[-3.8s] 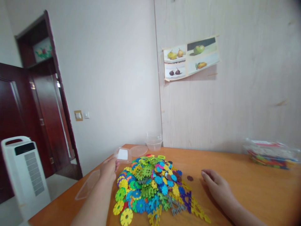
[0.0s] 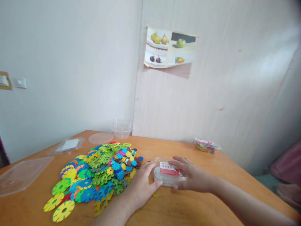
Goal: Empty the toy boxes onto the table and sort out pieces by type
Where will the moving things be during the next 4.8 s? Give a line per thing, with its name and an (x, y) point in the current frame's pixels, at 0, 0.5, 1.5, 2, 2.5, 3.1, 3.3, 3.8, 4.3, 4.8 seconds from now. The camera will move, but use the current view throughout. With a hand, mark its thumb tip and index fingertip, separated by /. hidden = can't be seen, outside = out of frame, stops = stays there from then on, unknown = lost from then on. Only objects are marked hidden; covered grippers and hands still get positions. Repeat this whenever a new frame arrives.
small clear plastic box: (169, 178) (170, 178) (172, 176) (166, 173) (150, 162) (133, 154) (130, 154) (117, 144) (114, 136) (117, 126)
clear lid with red and white label: (170, 169) (170, 165) (178, 148) (192, 159) (186, 163) (179, 168) (178, 169) (177, 169) (176, 170) (173, 177)
white window-shaped toy pieces: (168, 180) (168, 179) (171, 176) (165, 173) (148, 160) (133, 157) (131, 157) (127, 159) (137, 171) (137, 171)
left hand: (159, 182)/(158, 164) (158, 181)/(155, 161) (160, 181)/(162, 173) (152, 174)/(156, 173) (136, 158)/(138, 157) (120, 153)/(121, 156) (118, 153)/(117, 157) (104, 152)/(103, 154) (101, 145)/(100, 146) (112, 143)/(110, 141)
right hand: (176, 191)/(170, 162) (174, 176)/(168, 165) (187, 144)/(183, 148) (200, 159)/(199, 160) unknown

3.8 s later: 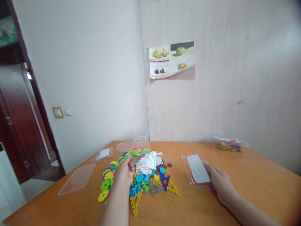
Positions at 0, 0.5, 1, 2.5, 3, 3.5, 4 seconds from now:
small clear plastic box: (140, 149) (137, 143) (138, 136) (137, 129) (138, 132) stops
clear lid with red and white label: (198, 169) (197, 170) (195, 177) hidden hidden hidden hidden
white window-shaped toy pieces: (149, 163) (160, 174) stops
left hand: (131, 157)/(130, 158) (128, 151)/(127, 152) (136, 149)/(134, 147) (135, 155)/(136, 149) stops
right hand: (204, 164)/(201, 169) (205, 165)/(201, 168) (199, 166)/(200, 160) (146, 129)/(146, 128) (146, 129)/(146, 129) (148, 129)/(147, 128) (148, 131)/(146, 128)

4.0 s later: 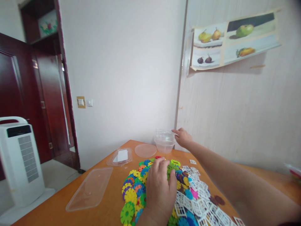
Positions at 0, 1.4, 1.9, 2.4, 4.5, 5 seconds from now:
clear lid with red and white label: hidden outside hidden hidden (138, 149) (138, 149)
left hand: (171, 171)/(171, 162) (179, 175)/(179, 168) (179, 176)/(179, 169) (140, 156)/(139, 155) unknown
right hand: (176, 136)/(173, 132) outside/(270, 212) unknown

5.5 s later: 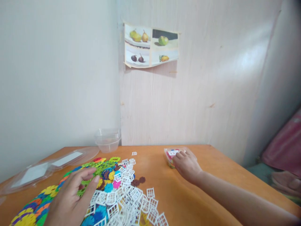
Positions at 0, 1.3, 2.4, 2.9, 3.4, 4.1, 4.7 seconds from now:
clear rectangular plastic box: (175, 159) (168, 174) (163, 181) (163, 179) (164, 177) (165, 174) (162, 172)
clear lid with pink and white label: (175, 153) (164, 163) (101, 169) outside outside outside outside
multicolored building blocks: (173, 161) (170, 178) (161, 183) (161, 182) (162, 179) (165, 174) (161, 173)
left hand: (100, 179)/(98, 172) (155, 163)/(155, 160) (75, 193)/(77, 188) outside outside (56, 178)/(59, 171) (56, 180)/(59, 176)
right hand: (175, 162)/(176, 163) (174, 162)/(174, 161) (170, 174)/(168, 164) (172, 187)/(169, 178) (174, 181)/(172, 175) (177, 161)/(179, 171) (171, 165)/(173, 174)

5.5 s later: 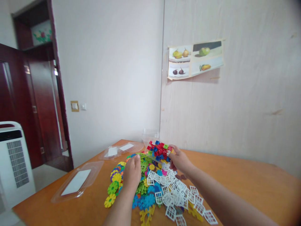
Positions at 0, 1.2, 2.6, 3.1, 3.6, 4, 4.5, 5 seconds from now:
clear rectangular plastic box: (159, 152) (150, 141) (155, 146) (151, 150) (148, 152) (150, 151) (161, 144) (150, 151)
multicolored building blocks: (159, 151) (153, 167) stops
left hand: (139, 156)/(142, 159) (141, 158)/(133, 155) (146, 160)/(138, 149) (151, 162)/(147, 148) (153, 164)/(146, 147) (153, 164)/(152, 151) (147, 159)/(147, 153) (154, 162)/(155, 153)
right hand: (169, 154)/(168, 147) (160, 151)/(160, 140) (169, 152)/(169, 142) (166, 155)/(163, 145) (164, 158)/(161, 147) (165, 156)/(162, 146) (171, 150)/(170, 147) (164, 153)/(160, 150)

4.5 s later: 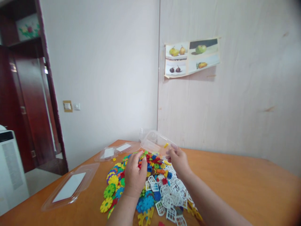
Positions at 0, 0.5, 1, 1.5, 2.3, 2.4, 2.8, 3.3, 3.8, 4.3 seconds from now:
clear rectangular plastic box: (159, 143) (148, 151) (141, 161) (150, 151) (152, 152) (151, 152) (145, 149) (155, 145) (174, 139) (153, 129)
left hand: (144, 159)/(144, 153) (151, 162)/(153, 153) (153, 164)/(153, 152) (155, 165)/(157, 159) (137, 152)/(134, 149) (135, 152)/(134, 149) (129, 152)/(131, 152) (127, 152)/(130, 153) (116, 145)/(118, 147) (120, 153)/(121, 156)
right hand: (169, 149)/(168, 146) (162, 153)/(158, 150) (159, 160)/(155, 150) (165, 153)/(163, 147) (166, 153)/(168, 143) (165, 152)/(167, 142) (161, 157)/(160, 147) (170, 155)/(167, 155) (186, 146)/(185, 146) (164, 131)/(163, 131)

